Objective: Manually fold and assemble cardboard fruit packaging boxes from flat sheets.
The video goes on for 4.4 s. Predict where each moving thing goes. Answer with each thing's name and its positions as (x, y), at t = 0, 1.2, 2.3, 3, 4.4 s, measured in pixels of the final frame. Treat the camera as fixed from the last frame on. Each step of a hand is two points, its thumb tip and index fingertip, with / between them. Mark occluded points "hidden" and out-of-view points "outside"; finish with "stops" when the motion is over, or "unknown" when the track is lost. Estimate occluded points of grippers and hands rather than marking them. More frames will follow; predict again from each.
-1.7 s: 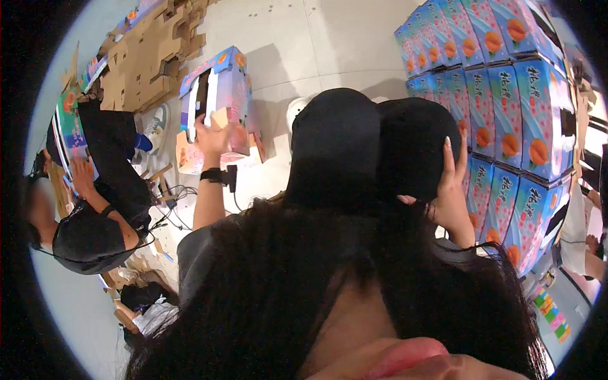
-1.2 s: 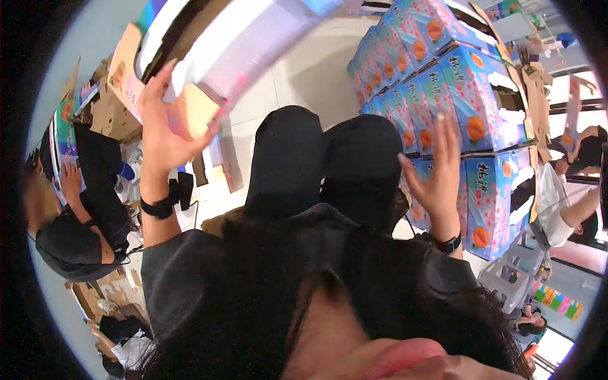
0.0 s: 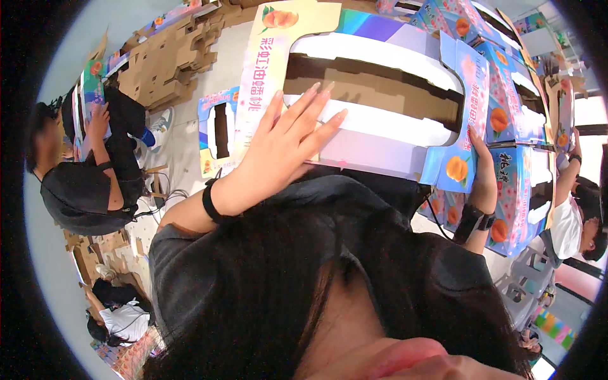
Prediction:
blue peach-print cardboard box: (366, 95) (406, 75) (524, 82) (529, 87) (529, 87)
left hand: (308, 153)/(340, 115) (265, 61)/(238, 17) (241, 141)/(238, 128) (253, 146)/(247, 136) (250, 159)/(248, 151)
right hand: (473, 132)/(463, 123) (471, 135)/(452, 123) (549, 122)/(552, 119) (569, 142)/(569, 142) (404, 176)/(413, 181)

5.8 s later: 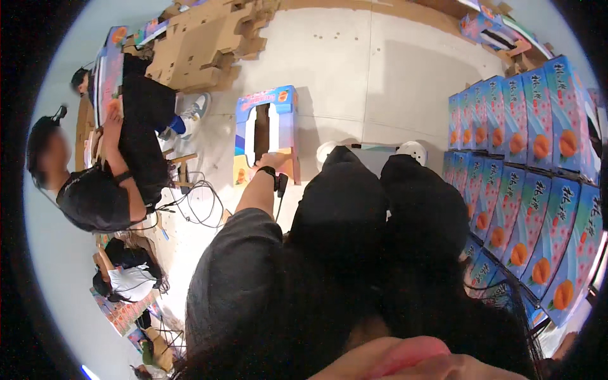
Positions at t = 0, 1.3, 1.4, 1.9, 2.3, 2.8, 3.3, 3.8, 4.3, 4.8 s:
blue peach-print cardboard box: (266, 133) (484, 189) (483, 183) (465, 148) (492, 108) (416, 122) (498, 204) (486, 183) (512, 197) hidden
left hand: (292, 154)/(264, 157) (343, 237)/(384, 228) (342, 236)/(385, 226) (365, 255)/(406, 236) (341, 291)/(212, 321) (375, 260)/(312, 178) (375, 269)/(348, 180) (378, 269)/(361, 183) (354, 268)/(293, 172) (367, 239)/(352, 195)
right hand: (438, 254)/(443, 250) (482, 305)/(501, 316) (479, 297)/(499, 307) (471, 246)/(499, 224) (457, 255)/(528, 261) (341, 272)/(443, 284) (399, 298)/(482, 301) (462, 258)/(494, 247) (444, 282)/(489, 283) unknown

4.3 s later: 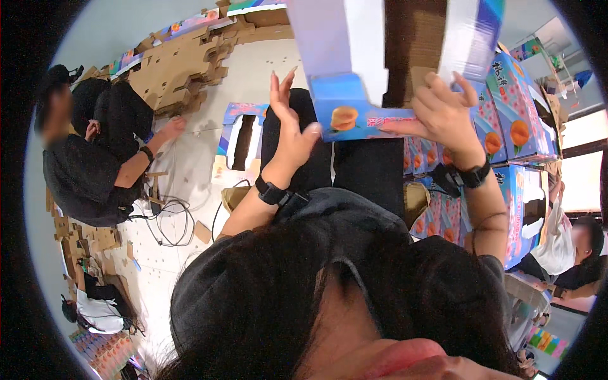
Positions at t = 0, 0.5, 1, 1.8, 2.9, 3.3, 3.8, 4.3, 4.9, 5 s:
blue peach-print cardboard box: (399, 57) (572, 208) (544, 229) (534, 211) (558, 177) hidden hidden hidden hidden hidden
blue peach-print cardboard box: (242, 141) (242, 141) (242, 141) (242, 141) (242, 141) (246, 146) (248, 146) (237, 81) (318, 47) (320, 59)
left hand: (320, 121)/(274, 74) (325, 115)/(308, 79) (348, 133)/(344, 103) (346, 142)/(349, 124) (224, 103)/(222, 97) (264, 123)/(248, 132) (259, 126)/(252, 142) (265, 84)/(252, 85) (327, 140)/(340, 89) (331, 160)/(339, 116)
right hand: (390, 121)/(423, 110) (579, 248)/(587, 248) (563, 231)/(561, 240) (551, 203)/(553, 225) (391, 187)/(413, 187) (402, 194)/(414, 187) (395, 195)/(422, 197) (385, 183)/(417, 190) (393, 167)/(417, 139) (394, 151)/(415, 115)

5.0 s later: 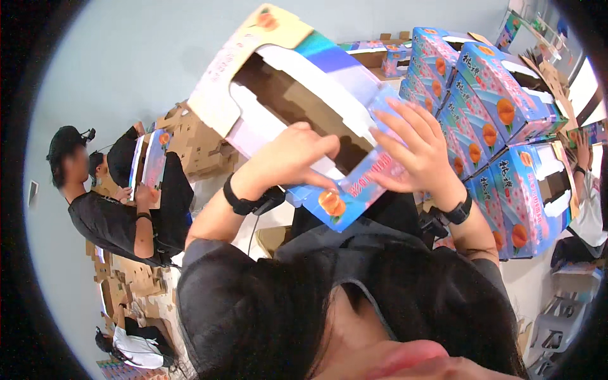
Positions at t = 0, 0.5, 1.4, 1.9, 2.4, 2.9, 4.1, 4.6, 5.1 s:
blue peach-print cardboard box: (299, 112) (337, 141) (360, 129) (371, 128) (383, 135) (383, 133) (360, 133) (358, 126) (365, 128)
left hand: (333, 189)/(331, 152) (358, 205)/(364, 167) (320, 167)/(300, 134) (301, 166)/(280, 113) (312, 170)/(295, 106) (319, 172)/(298, 108) (306, 176)/(293, 137) (306, 152)/(302, 131) (288, 150)/(295, 133)
right hand: (375, 168)/(381, 133) (374, 168)/(365, 139) (398, 175)/(396, 148) (426, 156)/(432, 137) (435, 162)/(439, 144) (430, 166)/(441, 144) (408, 157)/(418, 130) (379, 225)/(358, 160) (391, 213)/(382, 172)

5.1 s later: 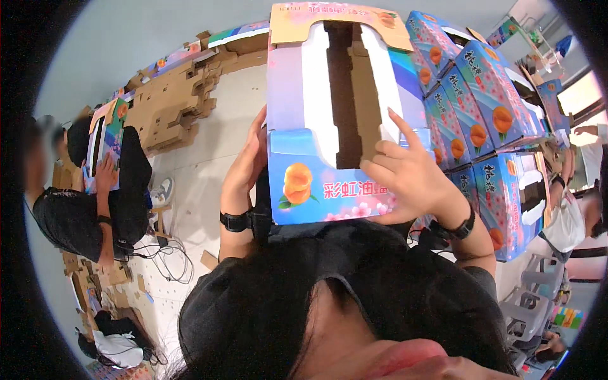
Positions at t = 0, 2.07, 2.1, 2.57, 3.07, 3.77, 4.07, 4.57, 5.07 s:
blue peach-print cardboard box: (347, 109) (534, 194) stops
blue peach-print cardboard box: (105, 144) (105, 144) (105, 144) (105, 144) (105, 144) (105, 144) (226, 124) (221, 110) (237, 67)
right hand: (376, 213)/(370, 168) (455, 180)/(455, 165) (451, 178)/(451, 163) (438, 178)/(438, 166) (413, 184)/(411, 161) (393, 210)/(403, 147) (393, 218)/(402, 154) (383, 205)/(399, 143) (369, 209)/(398, 153)

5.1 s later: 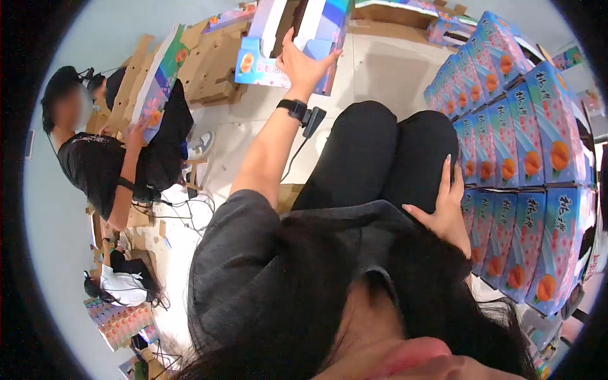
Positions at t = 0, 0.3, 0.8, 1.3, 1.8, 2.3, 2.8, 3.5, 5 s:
blue peach-print cardboard box: (295, 33) (335, 31) (463, 81) (457, 100) (438, 97) (422, 101) (424, 112) (427, 90) (560, 80)
left hand: (337, 56)/(286, 34) (398, 66)/(289, 2) (439, 190)/(405, 114) (343, 115)/(290, 59) (330, 151)/(326, 95) (326, 126)/(329, 93) (314, 121)/(324, 91) (323, 122)/(325, 73) (323, 119)/(346, 101)
right hand: (410, 207)/(451, 157) (407, 186)/(460, 132) (435, 169)/(490, 127) (464, 176)/(478, 142) (498, 157)/(492, 134) (477, 147)/(482, 136) (458, 179)/(470, 146) (454, 167)/(500, 144) (566, 81)/(571, 61)

